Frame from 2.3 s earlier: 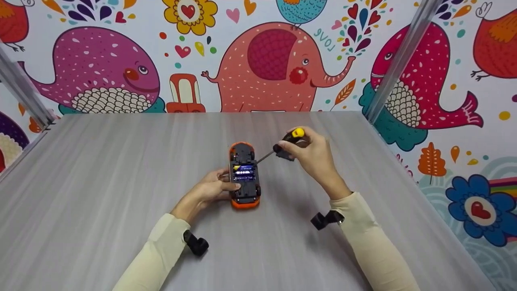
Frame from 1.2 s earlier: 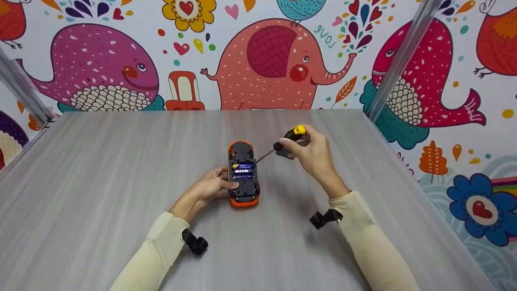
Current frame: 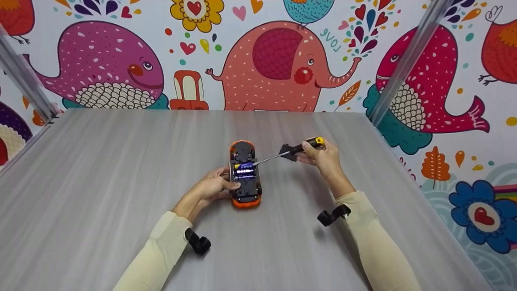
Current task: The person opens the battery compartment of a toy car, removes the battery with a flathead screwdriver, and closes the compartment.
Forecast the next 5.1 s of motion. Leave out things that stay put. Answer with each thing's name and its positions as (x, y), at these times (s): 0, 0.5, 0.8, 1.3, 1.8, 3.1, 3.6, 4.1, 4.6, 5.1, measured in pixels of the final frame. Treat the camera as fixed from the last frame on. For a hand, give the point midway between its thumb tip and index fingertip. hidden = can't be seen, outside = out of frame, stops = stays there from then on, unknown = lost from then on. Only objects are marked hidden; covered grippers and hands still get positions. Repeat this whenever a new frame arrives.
right hand: (304, 146) (305, 148) (306, 146) (306, 142) (297, 143) (291, 148) (302, 147) (304, 149) stops

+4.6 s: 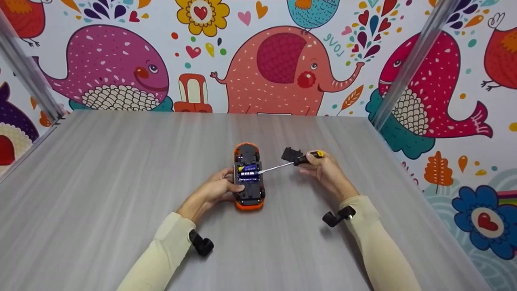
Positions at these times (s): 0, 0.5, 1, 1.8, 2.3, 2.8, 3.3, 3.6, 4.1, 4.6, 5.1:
black and yellow screwdriver: (296, 162) (297, 160) (298, 156) (294, 156) (293, 157) (286, 156) (293, 157) (295, 158) (296, 162) (297, 162) (298, 157)
right hand: (307, 158) (308, 155) (308, 148) (299, 150) (296, 151) (288, 155) (296, 150) (303, 151) (306, 157) (307, 156) (310, 151)

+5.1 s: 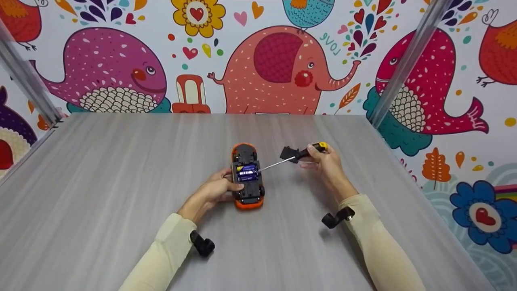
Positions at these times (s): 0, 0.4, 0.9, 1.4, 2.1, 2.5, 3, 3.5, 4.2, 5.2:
black and yellow screwdriver: (296, 156) (302, 152) (316, 146) (332, 146) (337, 147) (333, 152) (328, 156) stops
right hand: (309, 150) (314, 146) (329, 142) (346, 146) (348, 150) (346, 157) (345, 162) (344, 165) (333, 154) (293, 164)

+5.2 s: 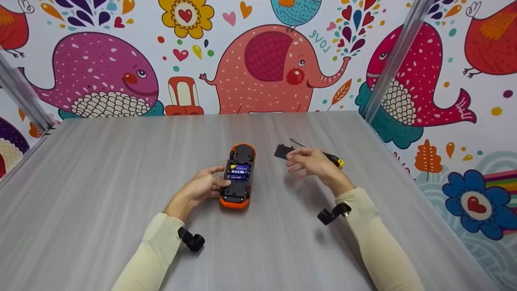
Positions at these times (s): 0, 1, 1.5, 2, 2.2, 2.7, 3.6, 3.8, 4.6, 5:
orange toy car: (238, 176) (240, 182) (242, 184) (247, 176) (248, 172) (249, 168) (251, 174) (251, 175) (252, 179) (252, 180)
blue AA battery: (238, 177) (239, 184) (240, 185) (245, 175) (244, 171) (245, 168) (246, 172) (246, 174) (247, 178) (247, 179)
right hand: (287, 161) (259, 156) (261, 161) (268, 156) (271, 153) (273, 153) (277, 165) (277, 167) (278, 172) (271, 170)

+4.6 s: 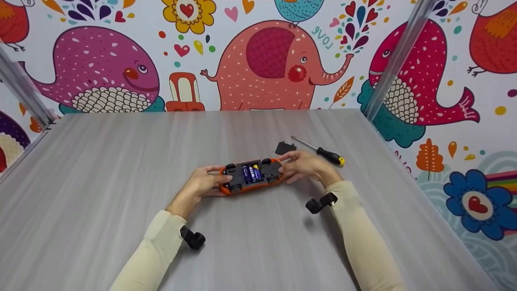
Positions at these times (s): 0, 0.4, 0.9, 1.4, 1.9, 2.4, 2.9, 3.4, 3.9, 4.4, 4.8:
right hand: (279, 170) (272, 167) (263, 164) (258, 160) (249, 171) (245, 174) (244, 179) (244, 180) (243, 179) (244, 179) (244, 183)

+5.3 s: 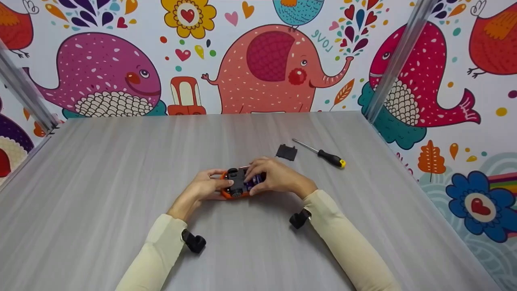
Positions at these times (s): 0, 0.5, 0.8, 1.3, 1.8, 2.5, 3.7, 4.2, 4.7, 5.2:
blue AA battery: (250, 183) (250, 184) (249, 176) (257, 158) (266, 145) (296, 139) (307, 157) (306, 164) stops
right hand: (246, 192) (246, 192) (245, 182) (254, 161) (266, 144) (296, 135) (305, 153) (302, 163) stops

